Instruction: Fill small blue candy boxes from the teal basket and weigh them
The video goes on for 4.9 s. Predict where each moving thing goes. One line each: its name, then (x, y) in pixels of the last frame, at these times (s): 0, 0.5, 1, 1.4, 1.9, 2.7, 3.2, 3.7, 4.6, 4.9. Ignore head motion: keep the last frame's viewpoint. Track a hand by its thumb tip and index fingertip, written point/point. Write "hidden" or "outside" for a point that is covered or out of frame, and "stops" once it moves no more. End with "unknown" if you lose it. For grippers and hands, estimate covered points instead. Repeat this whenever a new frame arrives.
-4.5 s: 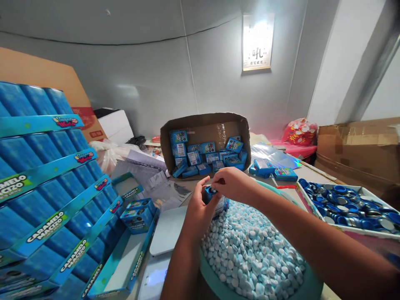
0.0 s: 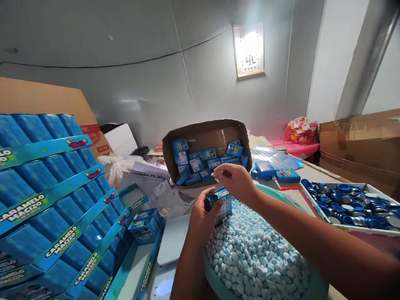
small blue candy box: (220, 204) (212, 206) (211, 206) (212, 205) (218, 203) (220, 203) (219, 202) (222, 202) (219, 204) (217, 204)
left hand: (222, 198)/(214, 189) (217, 198)/(217, 192) (215, 196)/(217, 187) (217, 194)/(217, 187) (218, 196)/(210, 187) (220, 197)/(213, 199) (223, 199)/(211, 191) (224, 200)/(214, 191) (221, 199)/(209, 184) (222, 199)/(215, 190)
right hand: (214, 174)/(213, 177) (207, 191)/(203, 195) (208, 193)/(204, 198) (206, 192)/(206, 199) (224, 179)/(230, 189) (240, 217)/(233, 214) (234, 193)/(231, 191) (219, 180)/(217, 177) (211, 193)/(210, 193) (211, 192)/(212, 193)

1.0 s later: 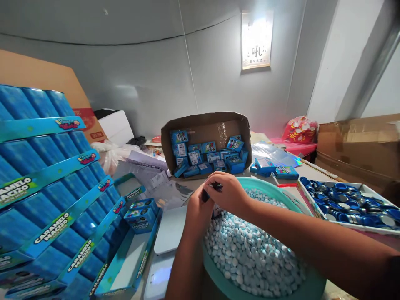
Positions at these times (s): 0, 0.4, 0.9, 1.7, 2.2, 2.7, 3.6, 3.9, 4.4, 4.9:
small blue candy box: (212, 198) (213, 197) (218, 197) (220, 197) (219, 195) (222, 195) (220, 196) (219, 197) (218, 196) (213, 195)
left hand: (217, 189)/(218, 180) (219, 187)/(219, 180) (219, 189)/(210, 180) (221, 190)/(213, 191) (224, 192)/(212, 184) (225, 193)/(215, 184) (223, 192)/(210, 176) (223, 192)/(216, 182) (222, 192)/(215, 181) (219, 192)/(214, 180)
right hand: (209, 186)/(205, 190) (207, 184)/(207, 191) (225, 173)/(230, 183) (240, 211)/(232, 207) (234, 187)/(232, 185) (221, 173)/(219, 170) (212, 186)/(211, 185) (213, 184)/(213, 186) (208, 181)/(208, 181) (205, 184)/(202, 186)

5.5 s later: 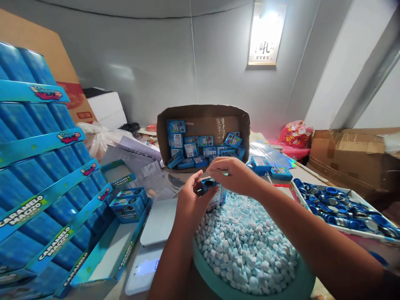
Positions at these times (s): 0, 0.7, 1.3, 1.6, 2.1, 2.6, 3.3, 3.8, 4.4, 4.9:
small blue candy box: (211, 191) (212, 192) (167, 206) (166, 207) (150, 212) (158, 204) (163, 206) stops
left hand: (218, 185)/(205, 171) (219, 188)/(210, 175) (168, 200)/(156, 204) (167, 202)/(157, 194) (134, 210)/(134, 191) (149, 205)/(147, 189) (180, 222)/(184, 213) (180, 224)/(182, 226) (172, 226)/(175, 226) (165, 229)/(167, 235)
right hand: (212, 173)/(207, 180) (208, 181)/(204, 183) (215, 229)/(203, 208) (216, 230)/(203, 215) (215, 229)/(204, 214) (213, 227)/(204, 214) (216, 228)/(204, 215) (217, 228)/(204, 214) (219, 228)/(209, 214) (222, 227)/(211, 215)

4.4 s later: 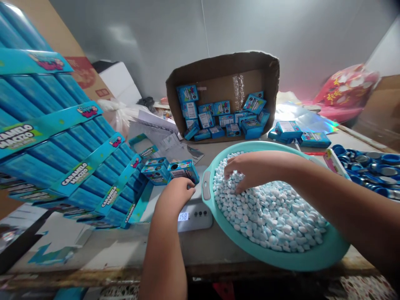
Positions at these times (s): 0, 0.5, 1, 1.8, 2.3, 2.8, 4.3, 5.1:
small blue candy box: (183, 172) (183, 172) (183, 172) (183, 172) (183, 172) (180, 160) (246, 163) (245, 166)
handful of blue and white candies: hidden hidden hidden hidden hidden hidden (253, 131) (253, 140)
left hand: (193, 189)/(196, 189) (187, 191)/(190, 196) (175, 163)/(177, 162) (145, 162)/(149, 154) (135, 163)/(146, 155) (189, 162)/(177, 159) (253, 170)/(251, 152) (254, 169)/(252, 150)
right hand: (238, 193)/(227, 180) (240, 193)/(229, 182) (242, 190)/(236, 183) (239, 171)/(234, 162) (232, 180)/(228, 165) (250, 213)/(233, 182) (249, 113)/(249, 123) (248, 120)/(253, 128)

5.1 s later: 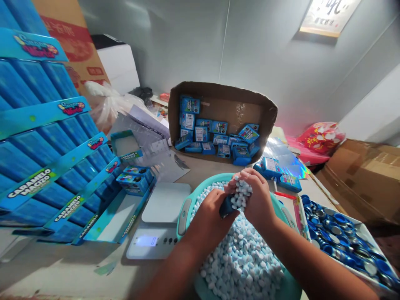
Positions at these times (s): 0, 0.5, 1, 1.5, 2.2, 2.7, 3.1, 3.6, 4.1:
small blue candy box: (227, 205) (228, 208) (227, 205) (228, 200) (225, 208) (194, 181) (165, 197) stops
left hand: (234, 212)/(237, 193) (234, 212)/(238, 194) (233, 210)/(237, 195) (232, 210)/(231, 193) (232, 215)/(238, 197) (199, 190)/(187, 175) (168, 199)/(157, 186) (97, 250)/(93, 245) (108, 243)/(96, 240)
right hand: (241, 173)/(244, 180) (250, 174)/(249, 191) (260, 188)/(256, 208) (248, 200)/(244, 190) (239, 207)/(234, 206) (246, 205)/(237, 204) (227, 253)/(213, 233) (233, 230)/(222, 236) (230, 236)/(224, 244)

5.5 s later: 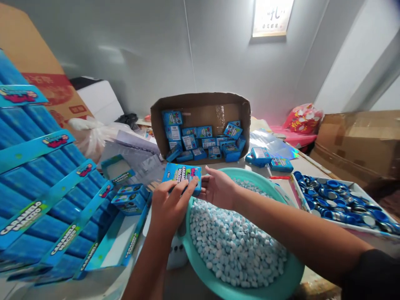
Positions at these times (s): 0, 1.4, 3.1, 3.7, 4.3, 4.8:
small blue candy box: (183, 178) (165, 202) (167, 201) (183, 187) (187, 188) (162, 193)
left hand: (186, 190)/(199, 178) (165, 209)/(160, 191) (166, 206)/(163, 187) (182, 196)/(188, 185) (185, 198)/(194, 190) (166, 201)/(157, 179)
right hand: (205, 167)/(195, 176) (205, 213)/(203, 206) unknown

